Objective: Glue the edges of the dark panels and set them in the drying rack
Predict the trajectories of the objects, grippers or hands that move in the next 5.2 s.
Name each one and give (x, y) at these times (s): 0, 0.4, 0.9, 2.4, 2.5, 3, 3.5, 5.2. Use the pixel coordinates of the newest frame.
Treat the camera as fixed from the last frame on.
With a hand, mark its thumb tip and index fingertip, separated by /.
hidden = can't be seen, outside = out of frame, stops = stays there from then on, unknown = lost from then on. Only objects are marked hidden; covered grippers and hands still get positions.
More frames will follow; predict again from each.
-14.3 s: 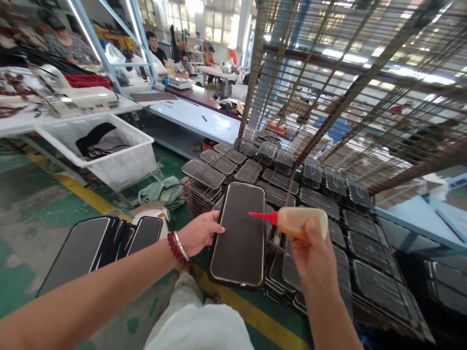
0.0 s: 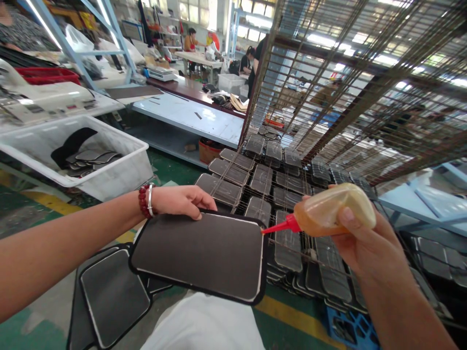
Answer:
glue squeeze bottle with red nozzle: (331, 212) (339, 225) (346, 229) (302, 242) (300, 244) (310, 241) (322, 240) (274, 243)
dark rounded panel with pale edging: (200, 254) (200, 246) (205, 234) (237, 220) (237, 218) (234, 200) (243, 199) hidden
left hand: (201, 224)/(217, 222) (200, 218)/(215, 215) (201, 210)/(213, 203) (222, 208)/(226, 201) (222, 207)/(226, 199) (221, 199)/(220, 192) (229, 204)/(227, 198) unknown
right hand: (341, 208)/(333, 188) (352, 222)/(338, 199) (360, 227)/(349, 206) (313, 239)/(310, 227) (310, 242)/(309, 228) (321, 238)/(318, 227) (333, 240)/(339, 235) (290, 239)/(278, 229)

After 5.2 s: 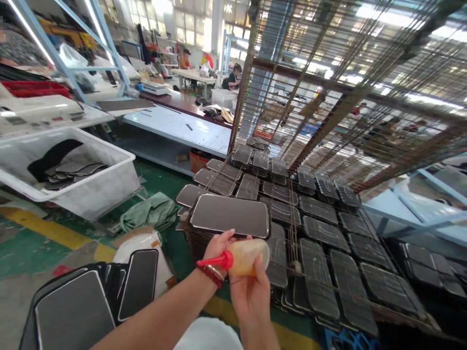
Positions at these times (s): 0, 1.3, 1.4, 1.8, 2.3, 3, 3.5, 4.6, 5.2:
glue squeeze bottle with red nozzle: (246, 258) (360, 243) (356, 243) (356, 251) (345, 268) (329, 304) (325, 322) (320, 256) (338, 257)
dark rounded panel with pale edging: hidden (224, 267) (224, 270) (225, 275) (233, 282) (242, 282) (241, 269) (272, 293) (273, 289)
right hand: (261, 253)/(252, 242) (377, 242)/(365, 219) (373, 244)/(364, 218) (371, 251)/(363, 235) (360, 266)/(354, 254) (342, 300)/(336, 282) (340, 322)/(329, 292) (331, 259)/(335, 245) (349, 262)/(355, 243)

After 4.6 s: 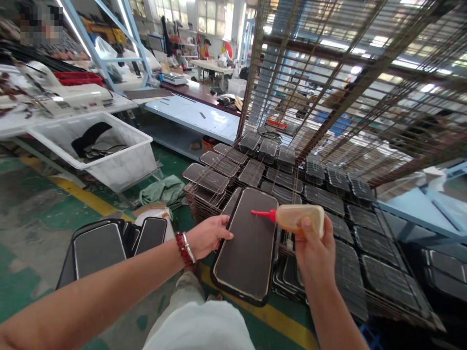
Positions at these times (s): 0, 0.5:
glue squeeze bottle with red nozzle: (298, 219) (315, 221)
right hand: (305, 219)/(315, 212) (322, 222)/(336, 210)

